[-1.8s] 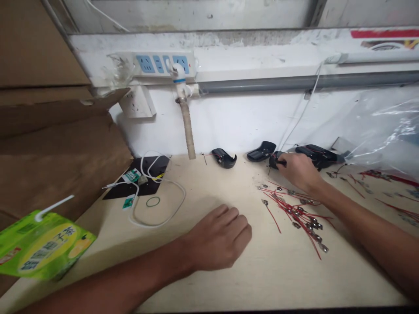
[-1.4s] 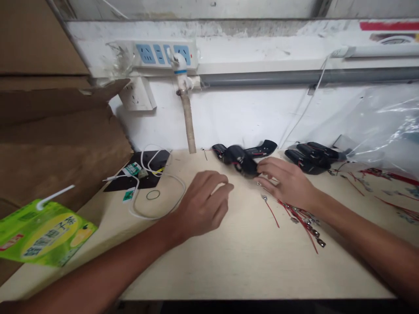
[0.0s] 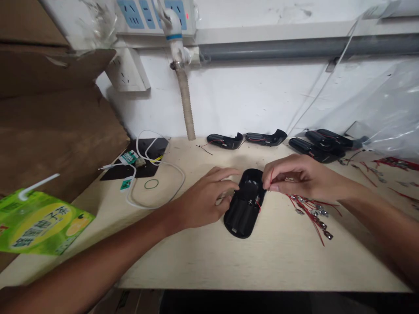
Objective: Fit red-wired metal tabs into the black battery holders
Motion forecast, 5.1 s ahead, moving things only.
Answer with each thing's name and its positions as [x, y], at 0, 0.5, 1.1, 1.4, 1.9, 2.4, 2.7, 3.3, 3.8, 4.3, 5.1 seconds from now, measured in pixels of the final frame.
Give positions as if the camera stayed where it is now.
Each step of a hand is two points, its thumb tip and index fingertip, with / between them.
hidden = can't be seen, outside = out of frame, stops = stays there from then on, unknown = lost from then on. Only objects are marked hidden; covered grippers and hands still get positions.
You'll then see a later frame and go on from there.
black battery holder: [245, 203] [254, 212] [256, 213] [256, 213] [256, 214] [257, 213] [256, 214] [256, 214] [253, 203] [252, 201] [258, 188]
red wire with metal tab: [264, 195] [263, 190] [256, 198] [254, 201] [252, 205] [253, 199] [252, 208] [253, 205] [245, 179] [240, 189] hidden
left hand: [228, 195]/[242, 194] [237, 211]/[241, 209] [240, 212]/[241, 211] [241, 214]/[245, 214] [240, 215]/[238, 214] [241, 217]/[235, 212] [241, 216]/[234, 213] [243, 215]/[235, 211] [242, 209]/[235, 201] [242, 203]/[234, 201] [239, 195]/[251, 190]
right hand: [268, 188]/[266, 193] [256, 195]/[255, 200] [251, 203]/[246, 206] [252, 204]/[245, 208] [253, 207]/[247, 210] [250, 203]/[248, 206] [253, 206]/[248, 213] [248, 208]/[252, 214] [242, 196]/[252, 183] [242, 202]/[248, 189] [248, 192]/[246, 184]

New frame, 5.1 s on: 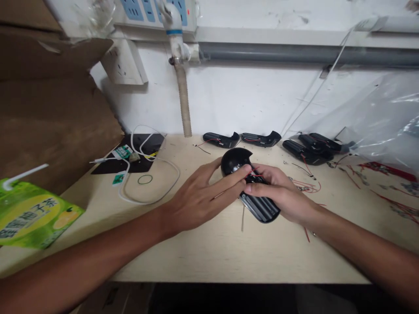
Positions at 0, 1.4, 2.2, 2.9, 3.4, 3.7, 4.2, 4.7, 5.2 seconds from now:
black battery holder: [261, 139] [261, 139] [261, 139] [236, 163] [223, 184] [225, 188] [234, 193] [231, 193] [227, 195]
red wire with metal tab: hidden hidden hidden hidden hidden [261, 169] [247, 178] [242, 184] [243, 180]
left hand: [231, 192]/[243, 187] [220, 184]/[227, 190] [222, 188]/[228, 196] [220, 182]/[228, 183] [224, 187]/[229, 187] [229, 192]/[233, 191] [229, 192]/[236, 177] [230, 189]/[233, 194] [232, 189]/[234, 194]
right hand: [241, 189]/[240, 182] outside/[250, 296] [263, 161]/[257, 161] [261, 163]/[246, 160] [268, 176]/[270, 180] [266, 171]/[270, 176] [251, 181]/[249, 180] [244, 186]/[243, 186] [238, 184]/[234, 175]

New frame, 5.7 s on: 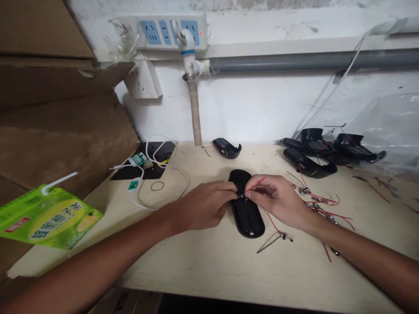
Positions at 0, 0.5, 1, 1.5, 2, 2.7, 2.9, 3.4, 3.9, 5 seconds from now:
black battery holder: [246, 205] [248, 208] [249, 210] [248, 212] [249, 212] [248, 212] [250, 213] [251, 212] [250, 212] [252, 209]
red wire with metal tab: [253, 188] [253, 191] [253, 195] [252, 202] [253, 200] [252, 206] [253, 208] [254, 203] [252, 197] [247, 186]
left hand: [223, 202]/[237, 205] [240, 215]/[237, 211] [243, 218]/[238, 213] [243, 217]/[240, 212] [242, 219]/[236, 213] [242, 217]/[239, 212] [243, 217]/[238, 213] [244, 219]/[237, 214] [243, 218]/[231, 212] [240, 208]/[241, 202]
right hand: [246, 193]/[247, 196] [248, 198]/[248, 202] [247, 198]/[245, 204] [247, 199]/[242, 208] [249, 200]/[245, 207] [245, 204]/[244, 215] [245, 205]/[246, 216] [248, 202]/[244, 211] [245, 201]/[243, 209] [241, 202]/[240, 182]

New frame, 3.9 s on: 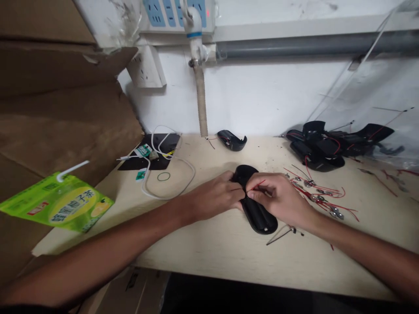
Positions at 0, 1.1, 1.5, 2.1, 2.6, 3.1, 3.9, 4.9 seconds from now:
black battery holder: [256, 201] [259, 199] [262, 190] [260, 189] [260, 188] [262, 185] hidden hidden
red wire with metal tab: [257, 188] [253, 177] [259, 169] [253, 167] [253, 173] [253, 170] hidden hidden
left hand: [248, 208]/[237, 202] [246, 199]/[247, 193] [252, 200]/[255, 182] [245, 189]/[248, 183] [246, 189]/[248, 181] [241, 186]/[245, 180] [228, 173]/[236, 176] [230, 179]/[238, 179]
right hand: [251, 192]/[249, 199] [248, 192]/[246, 173] [253, 191]/[247, 173] [254, 190]/[247, 175] [251, 188]/[248, 177] [252, 186]/[249, 176] outside/[261, 292] [263, 180]/[258, 167]

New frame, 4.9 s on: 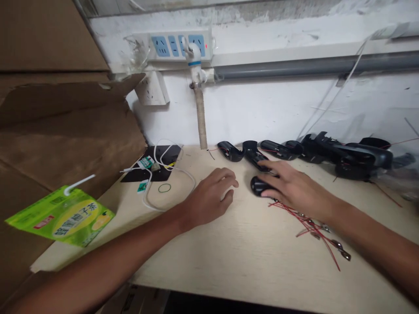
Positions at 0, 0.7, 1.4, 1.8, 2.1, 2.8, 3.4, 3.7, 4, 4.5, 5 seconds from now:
black battery holder: [263, 186] [245, 204] [237, 224] [266, 217] [263, 219] [263, 223] [263, 223] [263, 223] [262, 224] [263, 226] [258, 215]
red wire with metal tab: hidden [270, 187] [275, 183] [266, 203] [266, 201] [266, 208] [262, 204] [261, 206] [259, 214] [257, 208] [254, 203]
left hand: [229, 190]/[237, 190] [244, 203]/[246, 201] [230, 203]/[241, 206] [233, 212]/[253, 219] [250, 224]/[243, 217] [254, 239]/[244, 219] [252, 239]/[246, 219] [253, 238]/[245, 219] [254, 237]/[246, 219] [259, 238]/[248, 220] [253, 229]/[237, 216]
right hand: [262, 190]/[256, 178] [284, 199]/[278, 201] [273, 184]/[277, 188] [259, 209]/[258, 214] [259, 206]/[258, 212] [258, 210]/[256, 216] [257, 209]/[258, 216] [255, 209]/[256, 217] [256, 214]/[254, 222] [255, 217]/[263, 230] [252, 207]/[264, 208]

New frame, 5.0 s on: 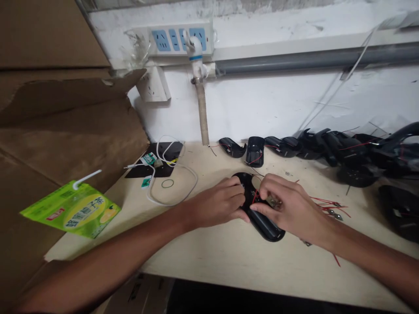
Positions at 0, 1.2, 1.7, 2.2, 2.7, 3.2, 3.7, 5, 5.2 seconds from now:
black battery holder: hidden hidden hidden [278, 243] [271, 208] [241, 173] [238, 161] [249, 186] [247, 187]
black battery holder: hidden hidden [331, 155] [261, 159] [258, 155] stops
red wire with metal tab: hidden hidden hidden hidden hidden hidden hidden [278, 191] [284, 198]
pile of red-wired metal tabs: [329, 214] [329, 214] [329, 214] [329, 214] [282, 264] [259, 225] hidden hidden hidden
left hand: [254, 222]/[238, 210] [248, 199]/[243, 192] [246, 197]/[241, 198] [260, 228]/[263, 210] [266, 262]/[277, 249] [248, 206]/[252, 197] [236, 179]/[241, 163] [240, 193]/[238, 186] [236, 193]/[240, 187]

